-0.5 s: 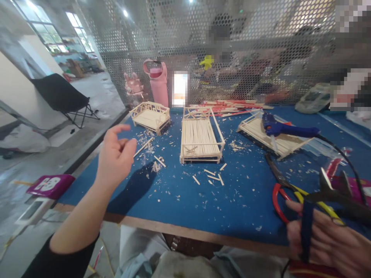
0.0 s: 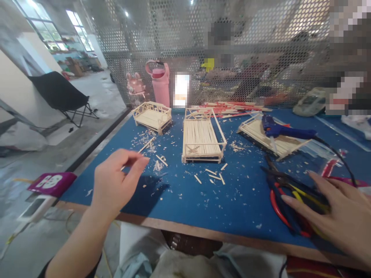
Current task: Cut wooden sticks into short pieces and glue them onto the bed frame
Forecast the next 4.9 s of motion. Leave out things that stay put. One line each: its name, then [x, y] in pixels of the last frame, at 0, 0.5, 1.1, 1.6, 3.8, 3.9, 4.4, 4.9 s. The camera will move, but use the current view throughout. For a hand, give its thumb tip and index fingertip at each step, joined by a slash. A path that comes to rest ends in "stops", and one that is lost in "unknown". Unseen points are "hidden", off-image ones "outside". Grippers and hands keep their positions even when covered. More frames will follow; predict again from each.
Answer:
dark blue-handled cutting pliers: hidden hidden [291, 184] [286, 184] [281, 189] [253, 205] [246, 205] [242, 204]
short wooden stick piece: hidden hidden hidden hidden [214, 182] [217, 184] [223, 193] [222, 195]
left hand: [142, 157]/[141, 155] [194, 178]/[200, 181] [195, 171]/[200, 174] [199, 170]/[203, 170] [222, 183]/[223, 186] [228, 186]/[226, 189] [233, 195]/[233, 212] [224, 197]/[228, 216]

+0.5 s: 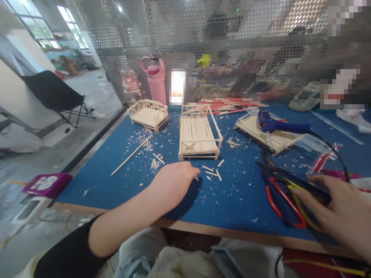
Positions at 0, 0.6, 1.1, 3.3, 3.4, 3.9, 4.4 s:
dark blue-handled cutting pliers: hidden [286, 179] [282, 179] [276, 184] [249, 200] [242, 201] [238, 200]
short wooden stick piece: hidden hidden hidden [209, 179] [213, 181] [219, 189] [218, 191]
left hand: [191, 176]/[197, 178] [191, 168]/[197, 171] [196, 168]/[200, 167] [217, 179]/[219, 182] [223, 182]/[222, 185] [229, 191]/[228, 207] [220, 193]/[224, 212]

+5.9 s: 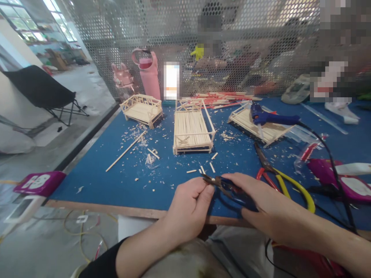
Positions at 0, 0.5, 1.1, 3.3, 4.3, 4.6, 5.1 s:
dark blue-handled cutting pliers: [228, 189] [232, 176] [258, 172] hidden [268, 172] [259, 145] [269, 143]
short wooden stick piece: [191, 171] [191, 171] [191, 171] hidden [203, 151] [212, 163] [219, 167]
short wooden stick piece: [211, 184] [213, 187] [193, 168] hidden [205, 152] [215, 164] [221, 169]
left hand: [213, 185]/[215, 203] [212, 188]/[214, 208] [190, 171]/[192, 172] [195, 170]/[188, 173] [207, 154]/[205, 154] [221, 165]/[215, 155] [219, 158]/[218, 176]
right hand: [242, 204]/[218, 180] [250, 188]/[240, 183] [264, 190]/[253, 174] unknown

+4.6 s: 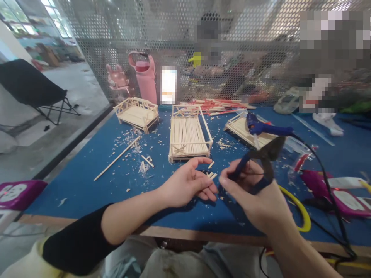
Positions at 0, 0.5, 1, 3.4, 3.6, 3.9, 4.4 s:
dark blue-handled cutting pliers: [261, 161] [275, 160] [245, 159] [225, 158] stops
scissors with red and yellow handles: [278, 189] [278, 189] hidden [276, 211] [261, 204] [238, 194] [242, 199]
short wooden stick piece: [210, 175] [219, 181] [211, 175] [212, 178] [213, 176] [216, 178] [219, 185]
short wooden stick piece: [214, 177] [220, 183] [213, 176] [215, 178] [215, 177] [218, 179] [221, 187]
left hand: [220, 179]/[213, 166] [218, 170]/[216, 189] [222, 180]/[217, 189] [222, 181]/[215, 191] [222, 181]/[215, 189] [223, 187]/[219, 192] [225, 198]/[222, 201]
right hand: [223, 177]/[229, 175] [220, 175]/[234, 170] [225, 177]/[227, 173] [262, 214]/[250, 194] unknown

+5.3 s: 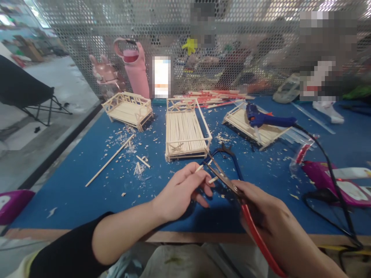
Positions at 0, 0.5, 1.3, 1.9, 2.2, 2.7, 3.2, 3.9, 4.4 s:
scissors with red and yellow handles: [239, 196] [236, 199] [247, 217] [240, 207] [238, 205] [235, 201] [241, 205] [240, 174] [231, 192]
short wooden stick piece: [199, 168] [196, 173] [204, 189] [196, 179] [196, 181] [195, 183] [197, 178] [211, 191] [197, 192]
short wooden stick piece: [213, 180] [220, 180] [217, 191] [217, 187] [217, 186] [217, 185] [217, 184] [206, 172] [206, 173]
left hand: [217, 169]/[208, 182] [219, 182]/[200, 188] [212, 192]/[200, 201] [217, 186]/[190, 190] [213, 188]/[190, 193] [208, 190]/[188, 196] [216, 184]/[192, 188] [210, 172]/[210, 185] [206, 174]/[196, 185]
right hand: [245, 208]/[225, 187] [244, 217]/[228, 185] [246, 224]/[226, 212] [241, 219]/[226, 189] [239, 219]/[224, 188] [238, 220]/[223, 186] [235, 210]/[225, 205] [213, 182]/[218, 166] [219, 206]/[216, 179]

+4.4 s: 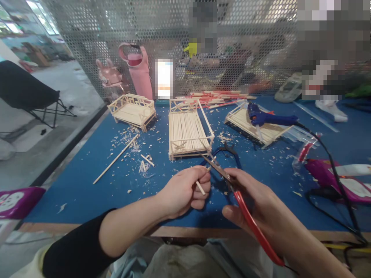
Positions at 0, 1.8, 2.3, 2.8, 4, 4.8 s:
scissors with red and yellow handles: [233, 187] [228, 192] [239, 199] [257, 173] [241, 188] [242, 186]
short wooden stick piece: [209, 169] [211, 166] [226, 174] [232, 170] [216, 170] [219, 173]
left hand: [209, 171]/[200, 181] [216, 162]/[213, 192] [223, 176]/[214, 201] [232, 173]/[223, 195] [224, 170]/[220, 180] [214, 176]/[227, 185]
right hand: [222, 201]/[219, 175] [237, 216]/[208, 188] [226, 211]/[228, 216] [235, 175]/[232, 189] [230, 201]/[238, 198] [230, 199]/[246, 199]

